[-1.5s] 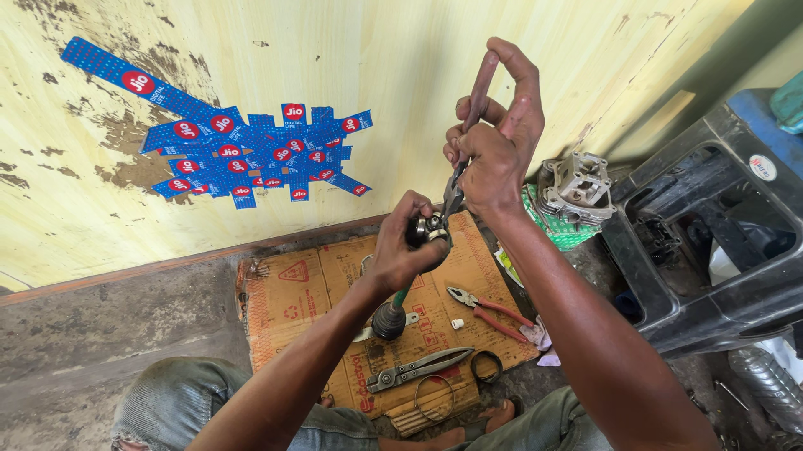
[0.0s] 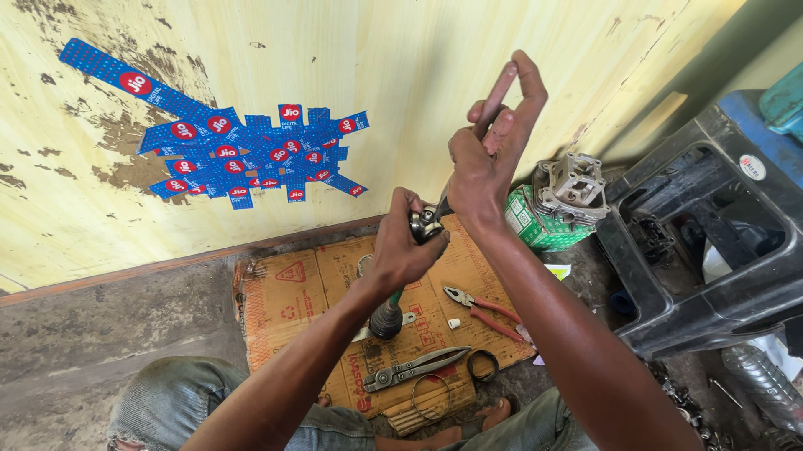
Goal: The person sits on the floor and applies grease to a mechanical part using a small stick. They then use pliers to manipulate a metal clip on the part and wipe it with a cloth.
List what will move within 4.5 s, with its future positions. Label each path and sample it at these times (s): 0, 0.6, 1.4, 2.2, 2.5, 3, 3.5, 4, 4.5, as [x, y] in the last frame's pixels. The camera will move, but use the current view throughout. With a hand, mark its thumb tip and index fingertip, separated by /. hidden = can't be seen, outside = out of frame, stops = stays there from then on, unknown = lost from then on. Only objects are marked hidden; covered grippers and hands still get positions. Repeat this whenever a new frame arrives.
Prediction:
CV axle with green shaft and black boots: [398, 291] [398, 289] [400, 286] [395, 267] [397, 248] [440, 251] [436, 274] stops
long-nose circlip pliers with dull red handles: [483, 132] [462, 136] [460, 140] hidden hidden [514, 300] stops
wide dark metal clamp ring: [482, 365] [482, 365] [482, 365] [482, 365] [482, 365] [482, 365] [482, 365] [482, 362] [494, 303]
left hand: [446, 234]/[416, 210] [440, 231]/[433, 211] [445, 222]/[428, 200] [411, 248]/[404, 234] [367, 218]/[362, 218] [407, 263]/[417, 272] [455, 290]/[439, 220] [476, 253]/[458, 216] [477, 257]/[462, 219]
right hand: [468, 141]/[515, 59] [474, 135]/[507, 47] [449, 124]/[463, 59] [486, 330]/[479, 295] [478, 325]/[464, 273] [482, 239]/[483, 185] [436, 279]/[442, 223] [487, 388]/[482, 338] [498, 327]/[487, 287]

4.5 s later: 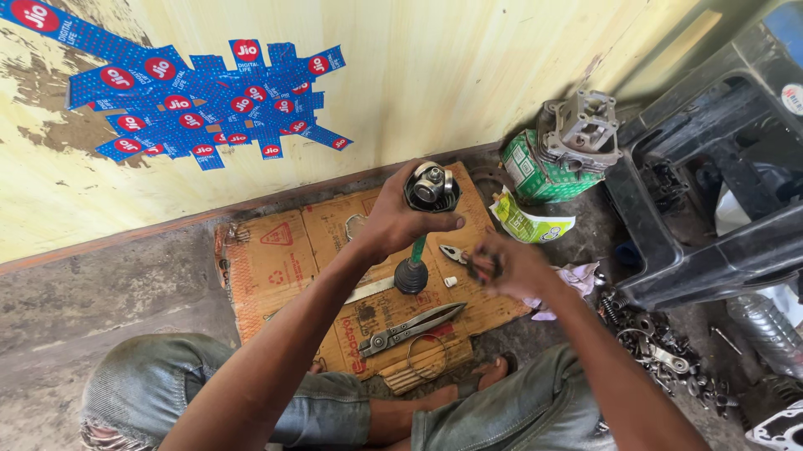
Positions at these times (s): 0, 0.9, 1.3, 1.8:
wide dark metal clamp ring: [484, 266] [435, 192] stops
right hand: [487, 292]/[476, 250] [442, 237]/[410, 167] [435, 224]/[415, 159] [432, 222]/[411, 163]

